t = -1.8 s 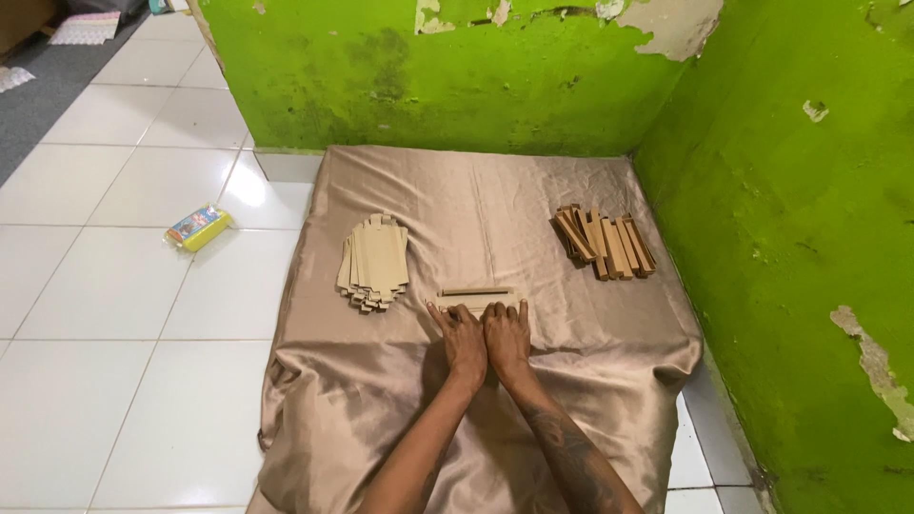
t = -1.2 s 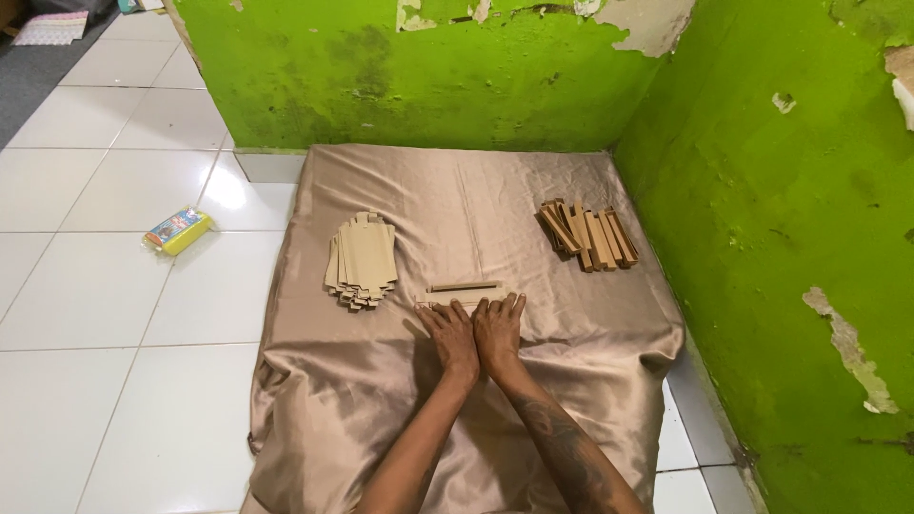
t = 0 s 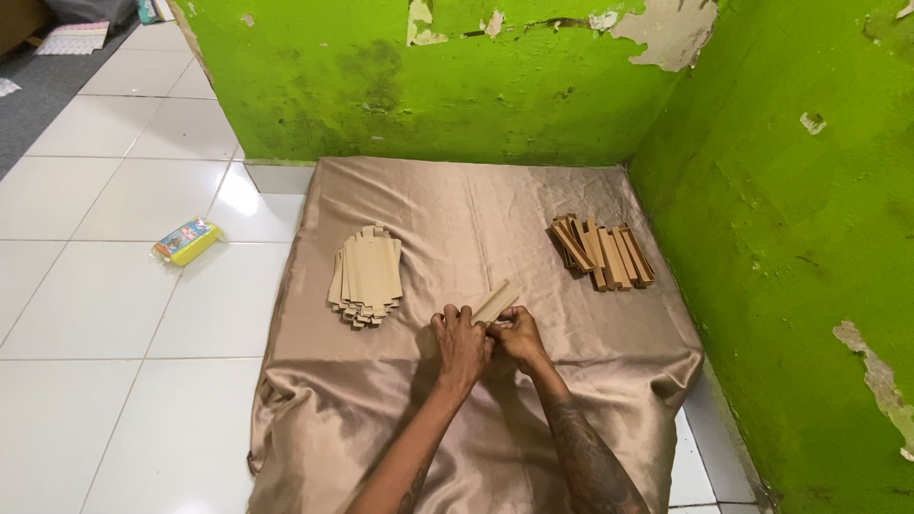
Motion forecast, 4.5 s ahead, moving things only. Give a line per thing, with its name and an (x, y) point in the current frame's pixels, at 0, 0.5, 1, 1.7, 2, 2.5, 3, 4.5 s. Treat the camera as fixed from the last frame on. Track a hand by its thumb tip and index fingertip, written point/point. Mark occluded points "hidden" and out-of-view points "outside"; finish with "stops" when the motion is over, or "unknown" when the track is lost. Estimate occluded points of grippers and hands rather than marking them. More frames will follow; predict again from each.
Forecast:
brown cardboard box blank: (493, 306) (485, 310) (482, 310) (482, 310) (479, 310) (474, 309) (475, 315) (464, 293)
left hand: (486, 340)/(479, 334) (467, 329)/(467, 331) (481, 345)/(469, 327) (490, 335)/(474, 318) (482, 326)/(465, 323) (458, 319)/(458, 298) (457, 309)/(461, 312) (475, 306)/(474, 321)
right hand: (485, 324)/(501, 315) (488, 335)/(486, 331) (480, 332)/(477, 321) (495, 334)/(506, 317) (495, 313)/(502, 311) (487, 315)/(490, 311) (488, 315)/(487, 315) (488, 313)/(490, 306)

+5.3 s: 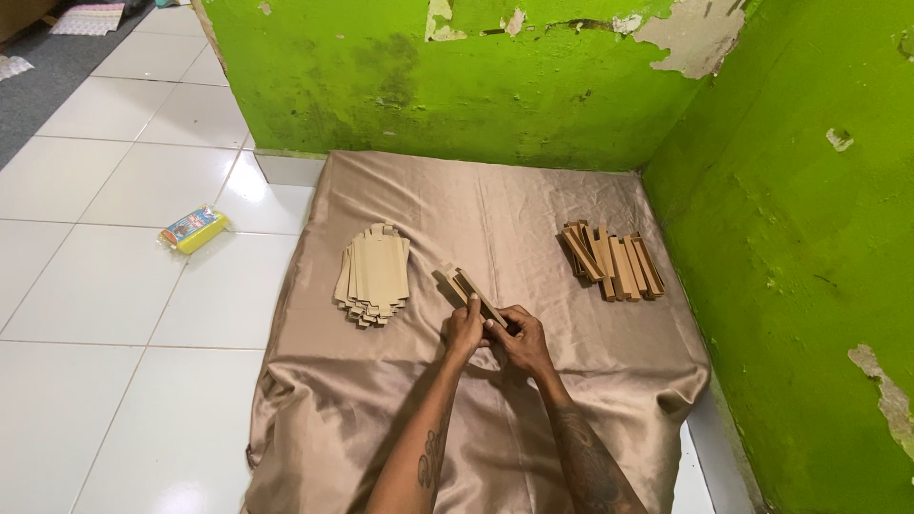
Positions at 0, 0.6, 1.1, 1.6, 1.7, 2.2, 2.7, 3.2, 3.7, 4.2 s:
left hand: (477, 296)/(488, 325) (484, 307)/(485, 329) (479, 306)/(484, 322) (485, 315)/(471, 309) (485, 317)/(474, 312) (486, 314)/(481, 311) (486, 313)/(481, 311) (486, 307)/(480, 304) (489, 310)/(483, 310) (497, 310)/(487, 320)
right hand: (486, 323)/(487, 315) (490, 318)/(488, 309) (493, 315)/(492, 301) (507, 312)/(503, 298) (504, 316)/(499, 302) (490, 319)/(487, 315) (498, 312)/(499, 306) (499, 313)/(500, 297) (496, 308)/(498, 299) (495, 315)/(499, 309)

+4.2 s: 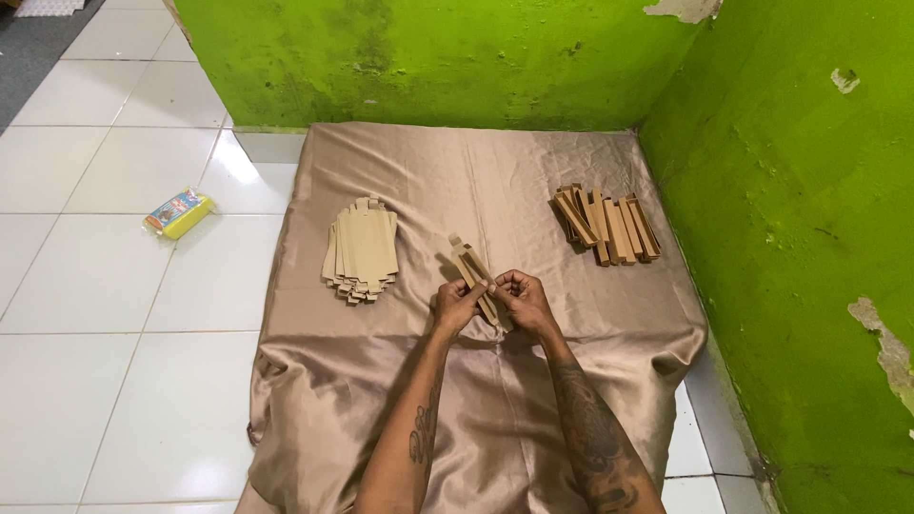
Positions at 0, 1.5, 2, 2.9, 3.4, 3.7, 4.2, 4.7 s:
brown cardboard box blank: (478, 283) (477, 294) (483, 310) (483, 315) (483, 311) (479, 298) (481, 292) (486, 284)
left hand: (489, 284)/(480, 294) (487, 278)/(480, 291) (492, 286)/(484, 294) (487, 296)/(476, 312) (480, 297)/(474, 309) stops
right hand: (488, 290)/(492, 283) (480, 287)/(486, 298) (481, 289)/(487, 298) (491, 279)/(494, 289) (494, 277)/(497, 294) (482, 304)/(488, 307) (482, 310)/(492, 313) (486, 298)/(497, 303)

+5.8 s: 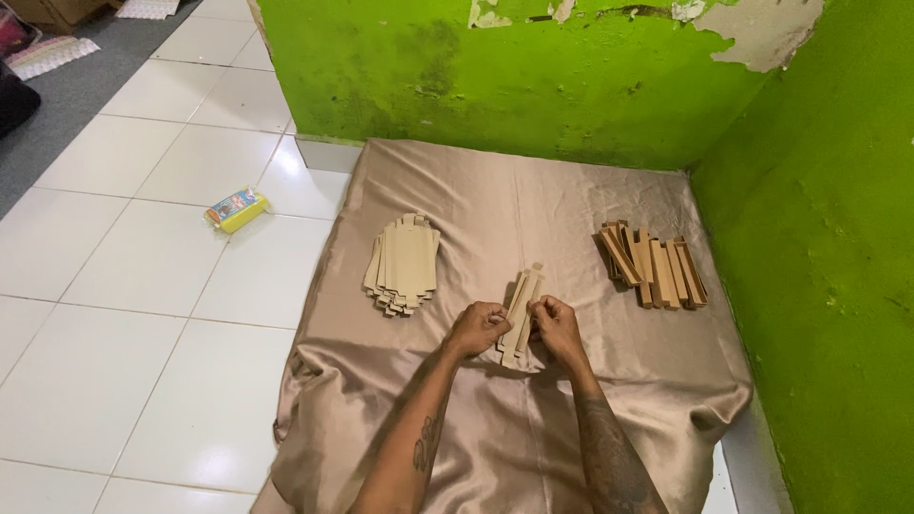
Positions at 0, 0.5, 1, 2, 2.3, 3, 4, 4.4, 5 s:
brown cardboard box blank: (520, 316) (513, 299) (508, 300) (498, 299) (497, 301) (490, 315) (513, 313) (516, 311) (508, 314)
left hand: (511, 326)/(512, 325) (500, 309)/(504, 320) (511, 318)/(503, 329) (504, 300)/(502, 298) (509, 297)/(501, 297) (499, 296)/(507, 313) (510, 316)/(511, 329) stops
right hand: (530, 305)/(530, 317) (525, 286)/(520, 280) (516, 306)/(517, 297) (512, 316)/(513, 311) (510, 314)/(509, 309) (519, 305)/(522, 301) (519, 307)/(522, 305) (524, 305)/(537, 292) (527, 307)/(520, 301)

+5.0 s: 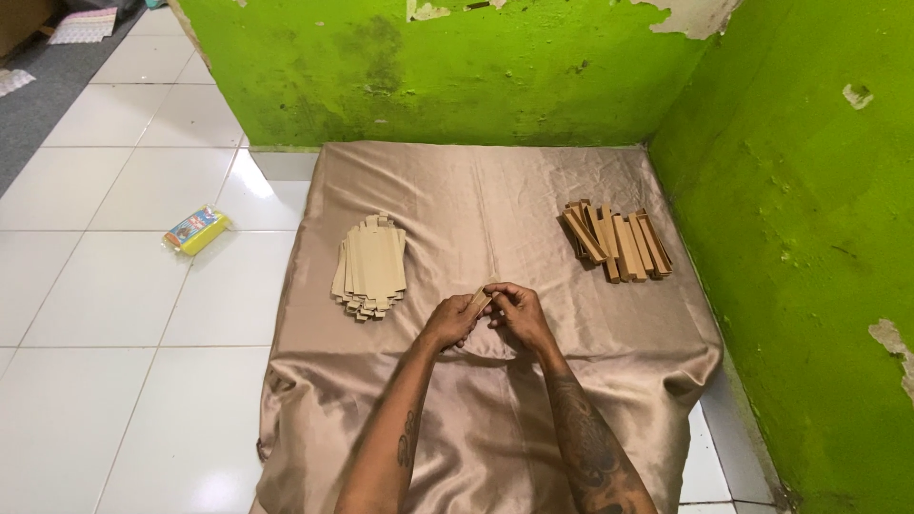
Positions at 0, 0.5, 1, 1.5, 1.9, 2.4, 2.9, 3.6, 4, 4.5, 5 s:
brown cardboard box blank: (476, 306) (476, 301) (477, 299) (484, 303) (484, 304) (484, 303) (467, 325) (465, 327) (467, 331) (470, 293) (472, 288)
left hand: (478, 308)/(481, 319) (478, 309)/(480, 320) (481, 307)/(481, 320) (484, 311)/(480, 314) (485, 316)/(484, 302) (487, 310)/(487, 305) (479, 302)/(483, 313) (479, 304)/(483, 318) (486, 309)/(486, 313) (445, 278)/(444, 271) (441, 279)/(432, 268)
right hand: (493, 296)/(486, 290) (490, 287)/(491, 284) (484, 290)/(484, 295) (486, 293)/(485, 303) (486, 293)/(487, 303) (485, 288)/(485, 300) (487, 290)/(489, 287) (488, 297)/(487, 293) (491, 301)/(486, 290) (495, 288)/(498, 270) (487, 299)/(495, 284)

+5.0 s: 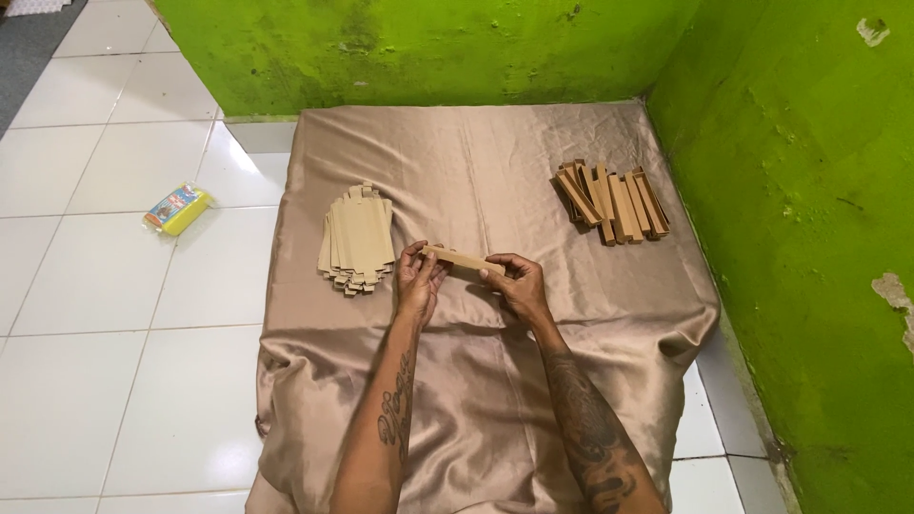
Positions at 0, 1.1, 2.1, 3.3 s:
brown cardboard box blank: (464, 261) (479, 300) (487, 305) (484, 306)
left hand: (432, 252)/(423, 242) (476, 288)/(481, 262) (485, 288)/(475, 264) (492, 303)/(479, 276)

